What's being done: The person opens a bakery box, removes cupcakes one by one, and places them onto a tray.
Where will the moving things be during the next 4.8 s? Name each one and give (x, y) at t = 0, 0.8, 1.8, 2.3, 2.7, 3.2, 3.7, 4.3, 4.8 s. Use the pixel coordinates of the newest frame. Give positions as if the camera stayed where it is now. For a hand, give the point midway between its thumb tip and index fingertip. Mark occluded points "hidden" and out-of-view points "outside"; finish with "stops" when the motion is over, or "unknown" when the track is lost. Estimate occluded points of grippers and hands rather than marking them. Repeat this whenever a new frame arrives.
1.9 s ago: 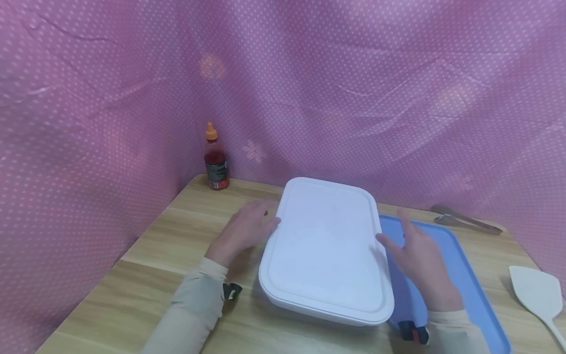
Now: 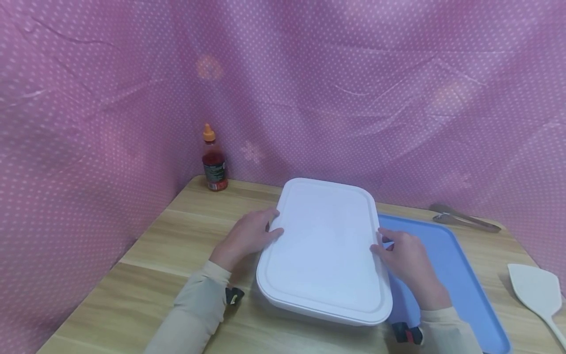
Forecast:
white box lid: (325, 247) (322, 247) (285, 240) (250, 242) (222, 243) (202, 242) (190, 246) (192, 255) (195, 256)
left hand: (277, 220) (273, 218) (238, 216) (199, 219) (170, 224) (152, 225) (140, 230) (147, 237) (151, 237)
right hand: (371, 238) (369, 236) (336, 231) (299, 232) (272, 230) (249, 235) (231, 243) (234, 250) (236, 257)

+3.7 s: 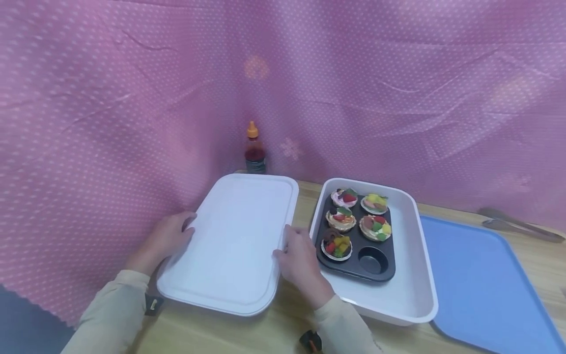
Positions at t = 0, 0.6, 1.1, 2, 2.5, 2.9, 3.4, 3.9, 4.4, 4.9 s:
left hand: (191, 220) (196, 227) (199, 228) (217, 220) (258, 204) (306, 212) (316, 220) stops
right hand: (275, 237) (277, 244) (278, 251) (273, 249) (291, 221) (316, 199) (336, 185) (338, 186) (335, 194) (338, 192)

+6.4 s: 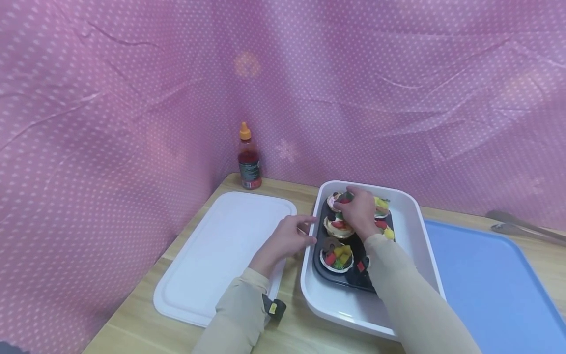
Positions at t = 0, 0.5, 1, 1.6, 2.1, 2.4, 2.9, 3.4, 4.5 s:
pink frosted strawberry cupcake: (340, 202) (339, 201) (343, 196) (346, 195) (365, 189) (386, 191) (409, 200) (433, 198) (470, 224)
right hand: (338, 195) (336, 196) (338, 192) (342, 189) (360, 181) (381, 182) (402, 190) (425, 189) (464, 211)

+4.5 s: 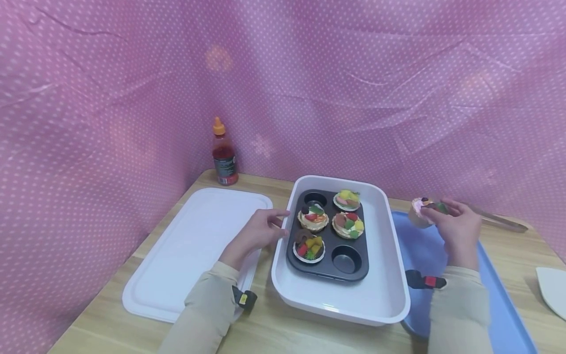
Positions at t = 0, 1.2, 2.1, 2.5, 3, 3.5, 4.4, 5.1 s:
pink frosted strawberry cupcake: (426, 212) (409, 218) stops
right hand: (427, 202) (411, 211) (426, 203) (436, 184) (378, 169) (348, 177) (345, 188) (342, 192)

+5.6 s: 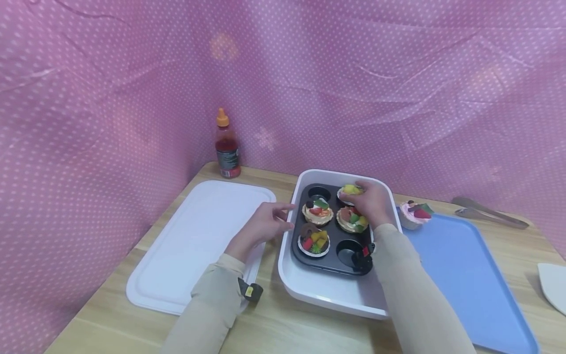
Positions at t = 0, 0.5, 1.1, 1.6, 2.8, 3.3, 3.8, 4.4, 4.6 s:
cupcake with yellow fruit topping: (351, 195) (351, 194) (351, 195) (351, 194) (356, 185) (367, 181) (374, 182) (380, 181) (385, 180)
right hand: (345, 189) (341, 193) (341, 193) (342, 192) (349, 180) (361, 174) (368, 174) (376, 174) (382, 173)

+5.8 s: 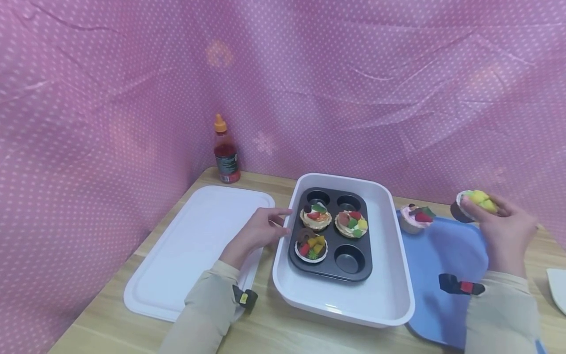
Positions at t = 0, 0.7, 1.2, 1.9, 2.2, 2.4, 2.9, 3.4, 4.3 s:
cupcake with yellow fruit topping: (473, 206) (457, 222) (456, 224) (454, 226) (454, 227) (454, 226) (449, 229) stops
right hand: (470, 197) (455, 214) (455, 215) (456, 216) (457, 216) (460, 217) (472, 204) (433, 181) (324, 180)

